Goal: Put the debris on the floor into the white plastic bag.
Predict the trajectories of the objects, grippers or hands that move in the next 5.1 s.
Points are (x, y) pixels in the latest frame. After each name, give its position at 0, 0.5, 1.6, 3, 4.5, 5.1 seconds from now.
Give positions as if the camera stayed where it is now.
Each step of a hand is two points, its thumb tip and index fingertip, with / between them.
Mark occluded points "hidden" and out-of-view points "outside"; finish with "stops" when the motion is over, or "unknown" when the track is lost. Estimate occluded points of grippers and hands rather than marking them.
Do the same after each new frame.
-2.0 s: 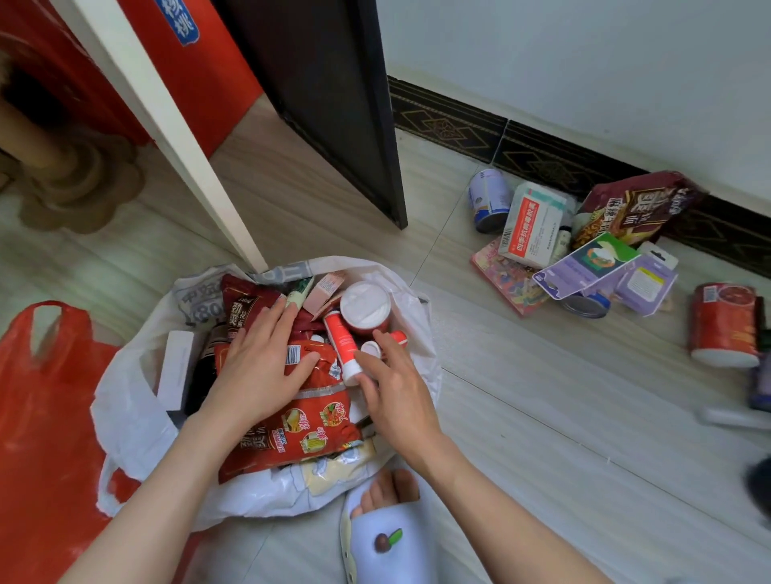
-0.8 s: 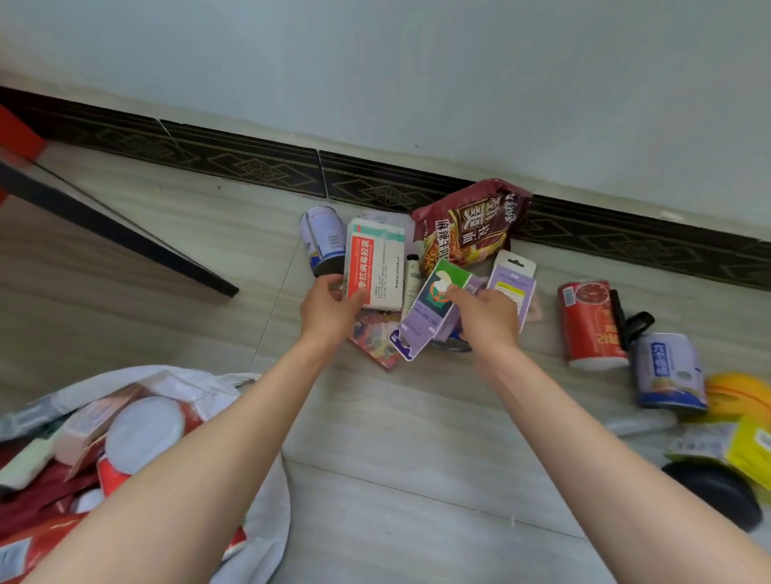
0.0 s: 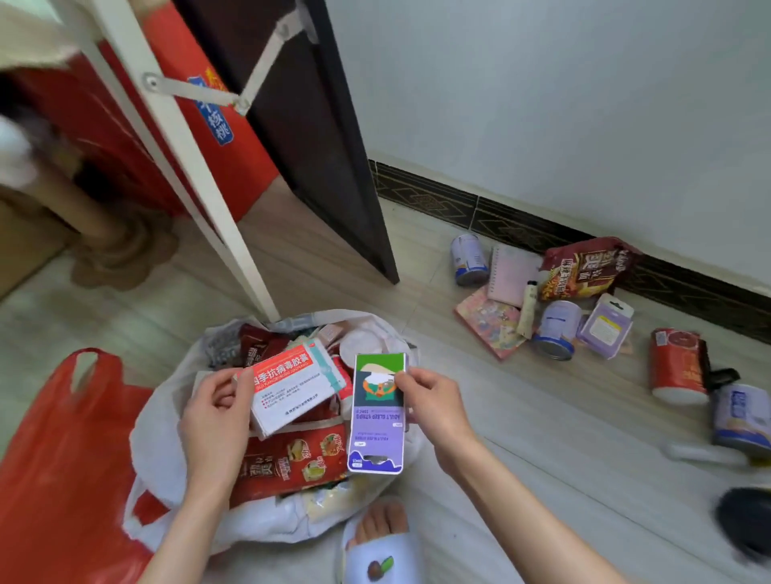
white plastic bag: (271, 427) (271, 427) (271, 427) (271, 427) (271, 427) (308, 433)
white and red medicine box: (293, 385) (255, 391) (272, 386) stops
green and purple flat package: (378, 412) (324, 378) (326, 366) stops
pink cartoon book: (490, 321) (490, 321) (490, 321) (497, 365) (237, 404) (237, 408)
lavender drink can: (558, 330) (558, 330) (558, 330) (561, 390) (303, 384) (220, 357)
left hand: (249, 368)/(246, 367) (270, 426)/(265, 401) (459, 375)/(465, 343) (476, 396)/(480, 346) (216, 438)/(207, 418) (130, 368)/(138, 366)
right hand: (398, 376)/(383, 381) (339, 338)/(325, 338) (554, 367)/(564, 348) (544, 398)/(563, 401) (291, 415)/(307, 398) (210, 373)/(229, 321)

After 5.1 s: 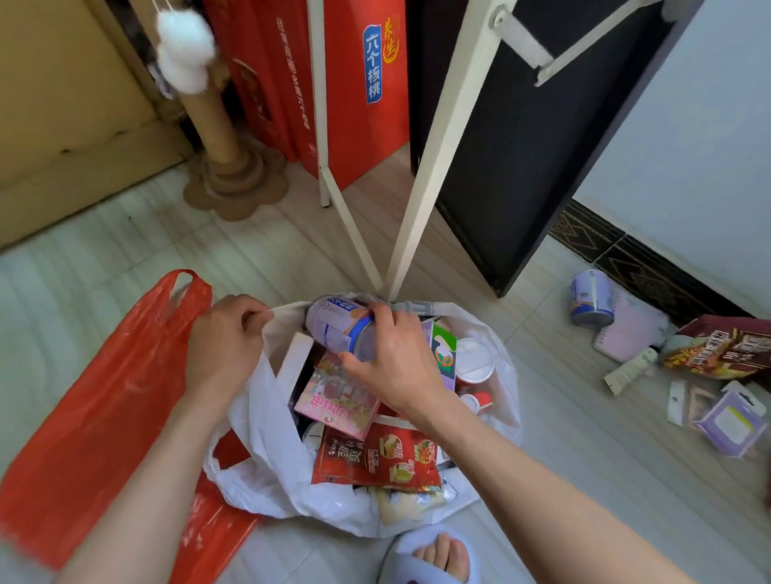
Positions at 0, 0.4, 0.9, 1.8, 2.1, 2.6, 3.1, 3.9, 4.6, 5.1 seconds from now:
white plastic bag: (359, 415) (365, 410) (375, 416) (343, 394) (343, 394) (343, 394) (343, 394) (343, 394) (343, 394) (346, 411)
lavender drink can: (341, 328) (321, 326) (304, 334) (320, 323) stops
cream tube with black cap: (631, 371) (631, 371) (631, 371) (631, 371) (631, 371) (629, 366) (594, 405) (379, 392) hidden hidden
small purple box with hang tab: (732, 420) (732, 420) (732, 420) (732, 420) (732, 420) (732, 414) (694, 440) (499, 410) (456, 391) (463, 402)
left hand: (258, 312)/(265, 312) (260, 295)/(264, 296) (274, 309)/(278, 310) (471, 397)/(469, 360) (587, 424)/(590, 392) (642, 383)/(619, 347) (602, 413)/(579, 404) (382, 419)/(366, 389) (445, 430)/(443, 391) (439, 428)/(441, 389)
right hand: (342, 344)/(368, 296) (322, 340)/(337, 289) (318, 371)/(322, 341) (597, 443)/(593, 414) (679, 461)/(691, 431) (713, 412)/(754, 437) (676, 453)/(690, 452) (480, 428)/(499, 401) (487, 442)/(472, 413) (505, 452)/(509, 465)

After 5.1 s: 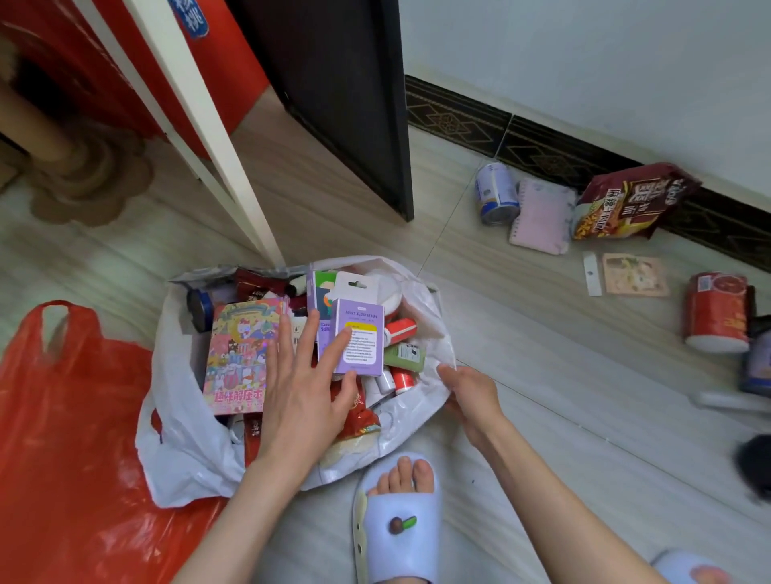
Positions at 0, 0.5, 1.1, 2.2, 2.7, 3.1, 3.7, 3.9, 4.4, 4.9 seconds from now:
white plastic bag: (295, 379) (295, 372) (296, 383) (335, 349) (322, 348) (320, 343) (304, 320) stops
left hand: (346, 372)/(344, 333) (334, 374)/(338, 337) (339, 374)/(340, 340) (191, 346)/(176, 337) (137, 342)/(133, 335) (42, 382)/(47, 372) (316, 326)/(307, 237) (691, 340)/(674, 234) (561, 279)/(571, 242) (551, 274)/(536, 251)
right hand: (435, 370)/(439, 381) (452, 370)/(450, 380) (433, 306)/(431, 313) (440, 267)/(475, 235) (391, 236)/(406, 250) (534, 143)/(532, 162) (644, 233)/(659, 144) outside (674, 298)/(680, 266) (614, 295)/(618, 250)

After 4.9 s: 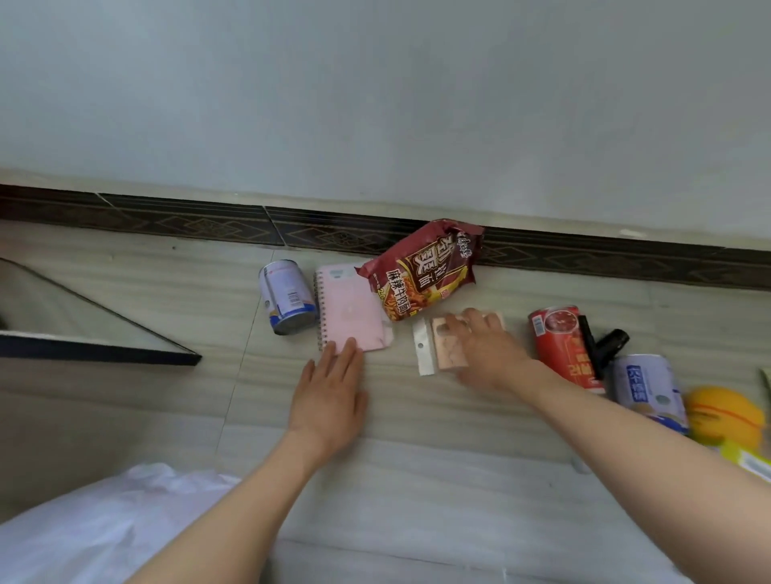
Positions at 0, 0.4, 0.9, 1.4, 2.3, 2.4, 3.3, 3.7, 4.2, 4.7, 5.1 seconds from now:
white plastic bag: (102, 530) (102, 530) (102, 530) (102, 530) (102, 530) (102, 530) (102, 530) (102, 530) (143, 534) outside outside
pink spiral notebook: (353, 308) (350, 346) (356, 349) (357, 345) (333, 422) (294, 461) outside outside outside stops
peach illustrated flat packet: (451, 343) (443, 392) (442, 400) (452, 392) (459, 442) (454, 473) outside outside hidden hidden hidden
left hand: (365, 388)/(358, 346) (345, 390)/(307, 375) (326, 385)/(304, 372) (377, 377)/(315, 377) (276, 415)/(274, 373) (208, 478)/(203, 425) outside outside outside outside outside
right hand: (457, 370)/(445, 311) (444, 407)/(470, 373) (468, 403)/(471, 386) (473, 398)/(472, 387) (494, 431)/(479, 416) (498, 461)/(486, 454) outside outside unknown

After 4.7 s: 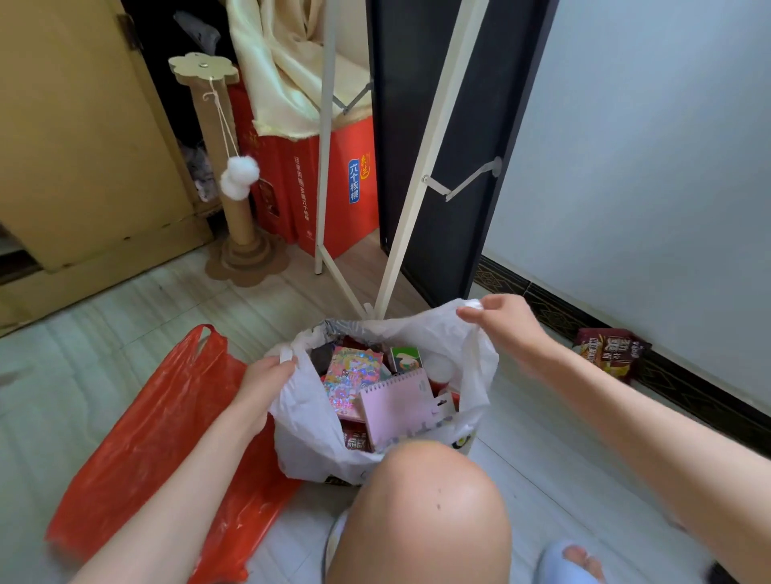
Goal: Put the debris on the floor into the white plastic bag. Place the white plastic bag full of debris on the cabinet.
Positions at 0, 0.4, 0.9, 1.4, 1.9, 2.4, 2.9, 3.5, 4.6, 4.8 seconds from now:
white plastic bag: (383, 395) (395, 405) (386, 378) (375, 336) hidden hidden hidden hidden hidden hidden
left hand: (294, 364)/(300, 363) (341, 324)/(348, 329) (321, 307)/(331, 312) outside unknown
right hand: (457, 311)/(482, 326) (492, 317)/(482, 329) (523, 308)/(529, 307) outside unknown

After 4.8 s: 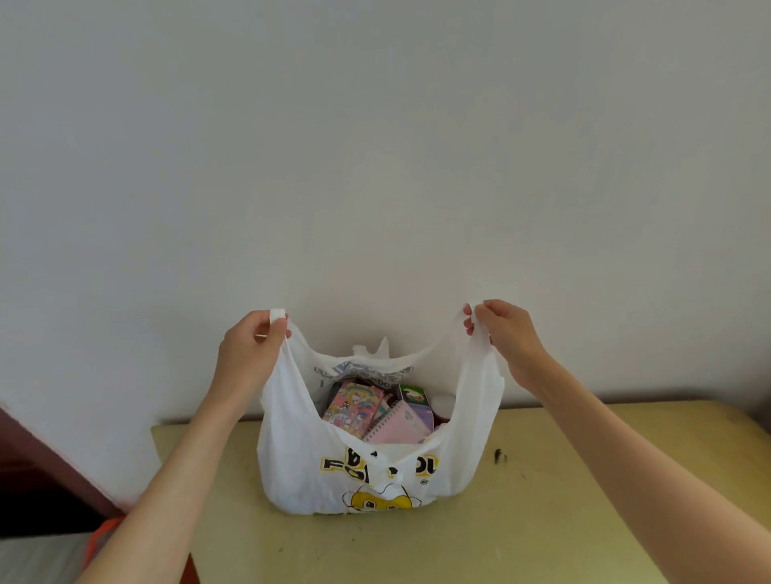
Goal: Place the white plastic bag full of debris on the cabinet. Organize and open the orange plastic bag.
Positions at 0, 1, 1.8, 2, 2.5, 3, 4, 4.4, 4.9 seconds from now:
white plastic bag: (377, 436) (422, 507) hidden hidden hidden hidden hidden hidden hidden
left hand: (281, 317)/(288, 317) outside outside outside outside outside unknown
right hand: (479, 313)/(463, 320) outside unknown

